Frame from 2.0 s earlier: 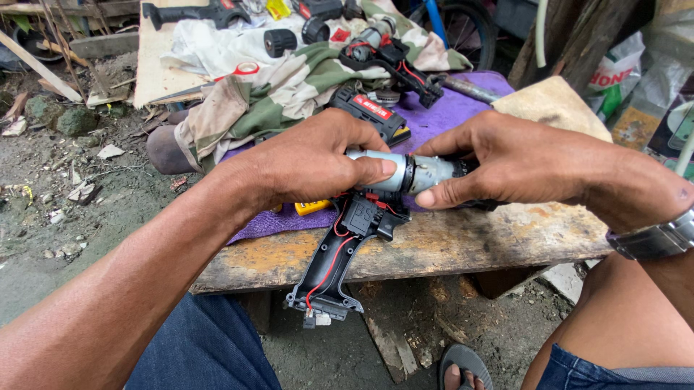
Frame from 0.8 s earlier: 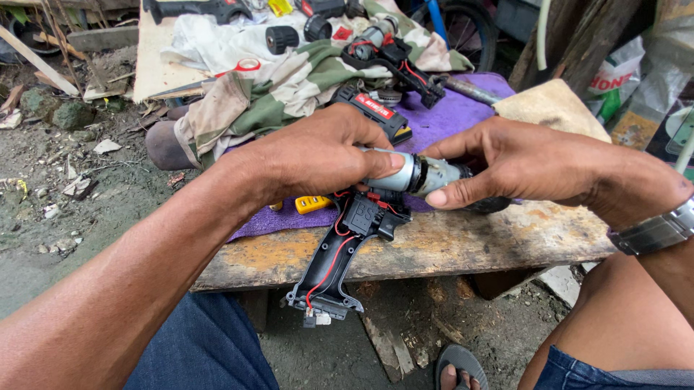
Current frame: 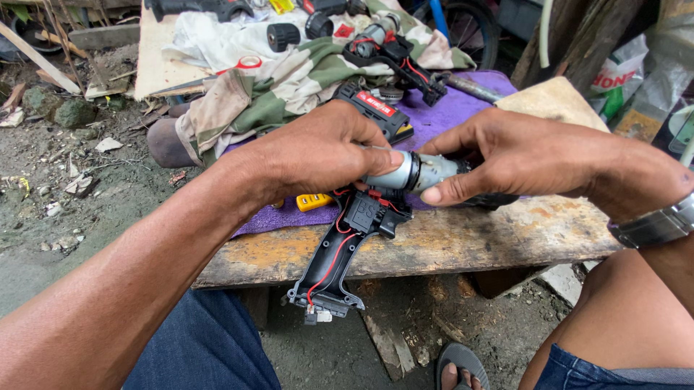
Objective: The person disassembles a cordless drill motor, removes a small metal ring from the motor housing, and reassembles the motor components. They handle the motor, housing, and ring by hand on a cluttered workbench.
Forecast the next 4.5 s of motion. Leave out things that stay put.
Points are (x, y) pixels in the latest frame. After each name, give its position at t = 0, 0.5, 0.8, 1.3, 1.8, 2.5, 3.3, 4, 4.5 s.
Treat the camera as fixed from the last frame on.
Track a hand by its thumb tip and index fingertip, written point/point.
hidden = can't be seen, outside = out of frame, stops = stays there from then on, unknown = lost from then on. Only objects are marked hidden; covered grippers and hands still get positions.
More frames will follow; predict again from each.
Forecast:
silver cylindrical drill motor: (387, 169) (387, 165) (385, 164) (381, 162) (374, 147) (382, 132) (389, 143) (389, 146) (392, 151)
grey gearbox housing with black chuck: (446, 175) (446, 171) (447, 171) (448, 172) (458, 157) (471, 132) (473, 125) (475, 125) (469, 126)
left hand: (397, 162)/(385, 173) (396, 154)/(385, 174) (397, 152)/(385, 175) (394, 150)/(387, 174) (382, 144)/(388, 145) (381, 141)/(388, 122) (392, 152)/(403, 136) (391, 153)/(399, 144) (396, 155)/(408, 149)
right hand: (426, 206)/(408, 180) (425, 202)/(400, 170) (431, 202)/(401, 175) (435, 198)/(409, 171) (445, 166)/(429, 155) (439, 134)/(445, 109) (427, 140)/(441, 116) (429, 147)/(442, 118) (426, 153)/(439, 126)

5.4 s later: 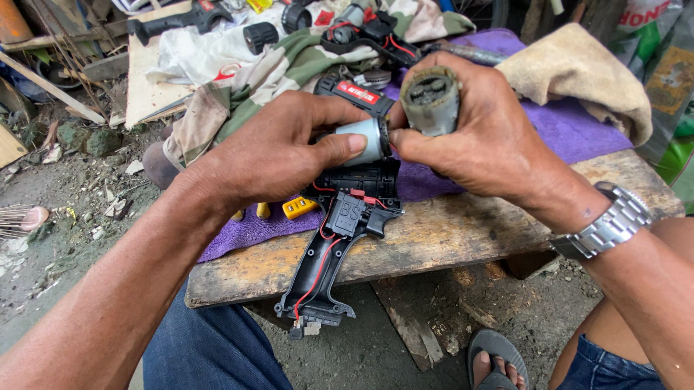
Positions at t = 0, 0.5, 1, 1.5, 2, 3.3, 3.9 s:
silver cylindrical drill motor: (359, 142) (355, 140) (349, 142) (347, 142) (349, 146) (360, 165) (360, 163)
grey gearbox housing with black chuck: (433, 106) (445, 117) (424, 136) (426, 143) (423, 153) (425, 167) (422, 166)
left hand: (362, 148)/(374, 133) (357, 144)/(374, 130) (352, 145)/(366, 134) (350, 145)/(362, 131) (354, 150)/(367, 136) (366, 172)/(377, 151) (370, 159)/(375, 152)
right hand: (395, 143)/(403, 107) (402, 156)/(418, 116) (405, 176)/(424, 135) (406, 186)/(391, 146) (408, 194)/(392, 152) (408, 211)/(398, 168) (400, 210)/(384, 159)

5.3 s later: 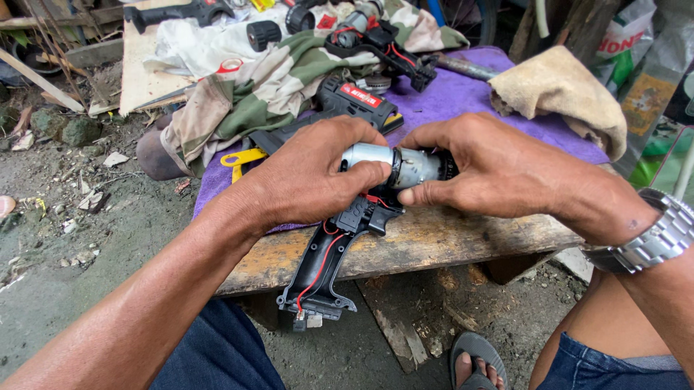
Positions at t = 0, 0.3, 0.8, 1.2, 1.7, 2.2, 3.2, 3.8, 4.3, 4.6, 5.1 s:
silver cylindrical drill motor: (369, 163) (370, 162) (368, 163) (362, 158) (357, 146) (353, 143) (358, 138) (357, 138) (358, 140) (357, 139) (353, 142)
grey gearbox housing with black chuck: (424, 169) (427, 169) (427, 170) (428, 167) (434, 155) (440, 151) (447, 151) (458, 151) (451, 153) (448, 154) (441, 155)
left hand: (383, 172)/(380, 153) (385, 174)/(384, 155) (381, 185)/(385, 149) (378, 181)/(384, 147) (374, 153)/(378, 138) (372, 146)/(380, 133) (373, 145)/(382, 124) (374, 144)/(383, 126) (374, 144)/(380, 124) (374, 145)/(380, 126) (370, 141)/(376, 130)
right hand: (404, 207)/(390, 156) (404, 208)/(392, 152) (403, 212)/(392, 153) (408, 210)/(397, 156) (411, 198)/(397, 148) (428, 181)/(407, 144) (450, 174)/(422, 135) (456, 179)/(438, 123) (449, 182)/(421, 131) (450, 180)/(421, 140) (429, 176)/(410, 149)

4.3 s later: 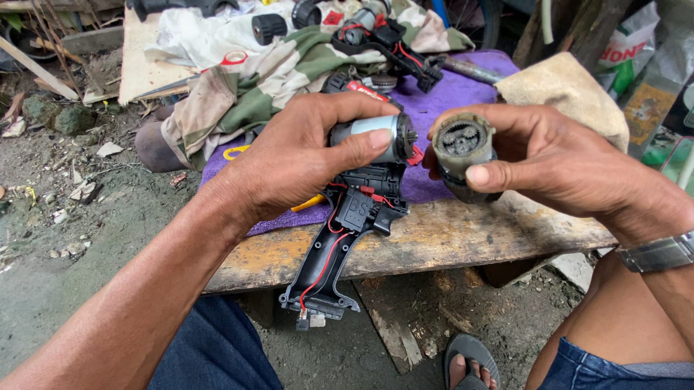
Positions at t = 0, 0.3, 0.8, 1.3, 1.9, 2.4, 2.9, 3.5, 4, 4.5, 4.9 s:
silver cylindrical drill motor: (373, 138) (372, 137) (367, 140) (376, 134) (366, 131) (369, 132) (370, 134) (374, 124) (382, 126) (383, 135) (385, 134)
grey gearbox housing with black chuck: (465, 154) (462, 155) (456, 156) (456, 161) (455, 161) (455, 162) (452, 162) (462, 162) (471, 130) stops
left hand: (390, 143)/(395, 123) (391, 144)/(396, 124) (386, 140)/(390, 128) (383, 128)/(394, 125) (368, 117)/(392, 124) (375, 118)/(384, 123) (382, 123)/(388, 130) (396, 138)/(402, 120) (405, 140)/(407, 120) (409, 146)/(404, 126) (411, 145)/(402, 134)
right hand: (464, 184)/(434, 132) (465, 182)/(434, 140) (443, 177)/(422, 150) (445, 169)/(423, 158) (432, 166)/(421, 160) (442, 171)/(422, 161) (444, 173)/(423, 168) (448, 149)/(427, 146) (422, 147)/(436, 117) (415, 155)/(432, 121) (419, 155)/(440, 118)

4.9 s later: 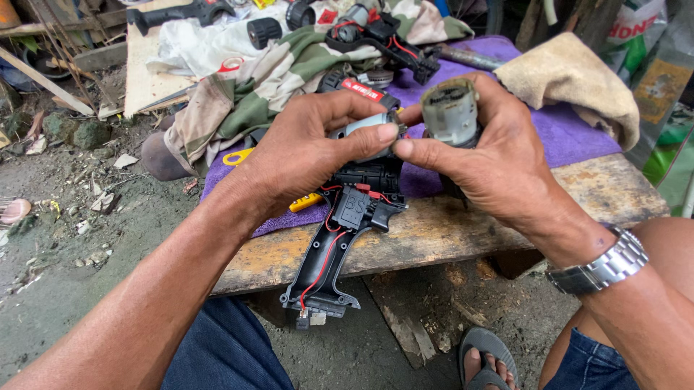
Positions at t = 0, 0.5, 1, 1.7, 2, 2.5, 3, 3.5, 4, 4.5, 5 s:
silver cylindrical drill motor: (368, 130) (371, 144) (375, 144) (378, 143) (380, 145) (381, 147) (385, 145) (389, 136) stops
left hand: (391, 139)/(387, 128) (395, 143)/(387, 141) (395, 149)/(387, 139) (394, 153)/(390, 141) (392, 148)/(391, 147) (390, 152)/(390, 148) (384, 149)/(392, 140) (385, 150)/(393, 128) (391, 156)/(395, 126) (391, 154)/(390, 124) (387, 153)/(389, 126)
right hand: (401, 149)/(423, 109) (408, 161)/(426, 110) (409, 163)/(428, 117) (415, 165)/(431, 123) (409, 164)/(426, 120) (409, 161)/(424, 120) (407, 166)/(430, 115) (406, 157)/(428, 122) (411, 152)/(430, 121) (413, 147)/(437, 120) (415, 147)/(436, 120)

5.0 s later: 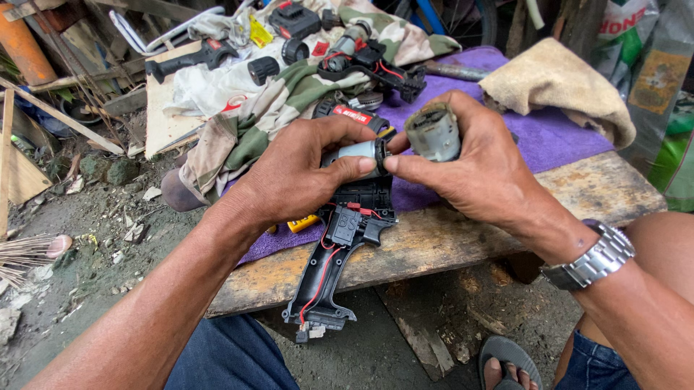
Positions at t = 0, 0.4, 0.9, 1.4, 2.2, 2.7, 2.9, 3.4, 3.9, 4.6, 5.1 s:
silver cylindrical drill motor: (356, 158) (359, 162) (369, 183) (375, 188) (374, 192) (372, 191) (372, 191) (372, 191) hidden hidden hidden
grey gearbox housing with black chuck: (434, 134) (446, 133) (461, 130) (462, 133) (459, 133) (458, 133) (457, 133) (455, 138) (454, 147) (458, 142) (464, 141)
thin flat metal ring: (388, 141) (393, 144) (408, 135) (409, 135) (407, 140) (406, 143) (407, 143) (416, 107) (439, 114) (428, 104) (436, 98)
left hand: (370, 170)/(371, 145) (370, 169)/(376, 150) (380, 197)/(379, 174) (384, 205)/(381, 177) (382, 190)/(376, 169) (405, 135)/(407, 148) (407, 138)/(404, 146) (420, 120)/(412, 88) (453, 115)/(434, 98) (430, 110)/(424, 83) (444, 101)/(432, 66)
right hand: (393, 163)/(412, 136) (401, 157)/(420, 131) (412, 147)/(436, 121) (412, 149)/(438, 124) (410, 154)/(436, 124) (411, 157)/(433, 124) (411, 157)/(433, 122) (408, 161)/(435, 123) (403, 171)/(429, 127) (399, 158)/(439, 118) (398, 157)/(436, 118)

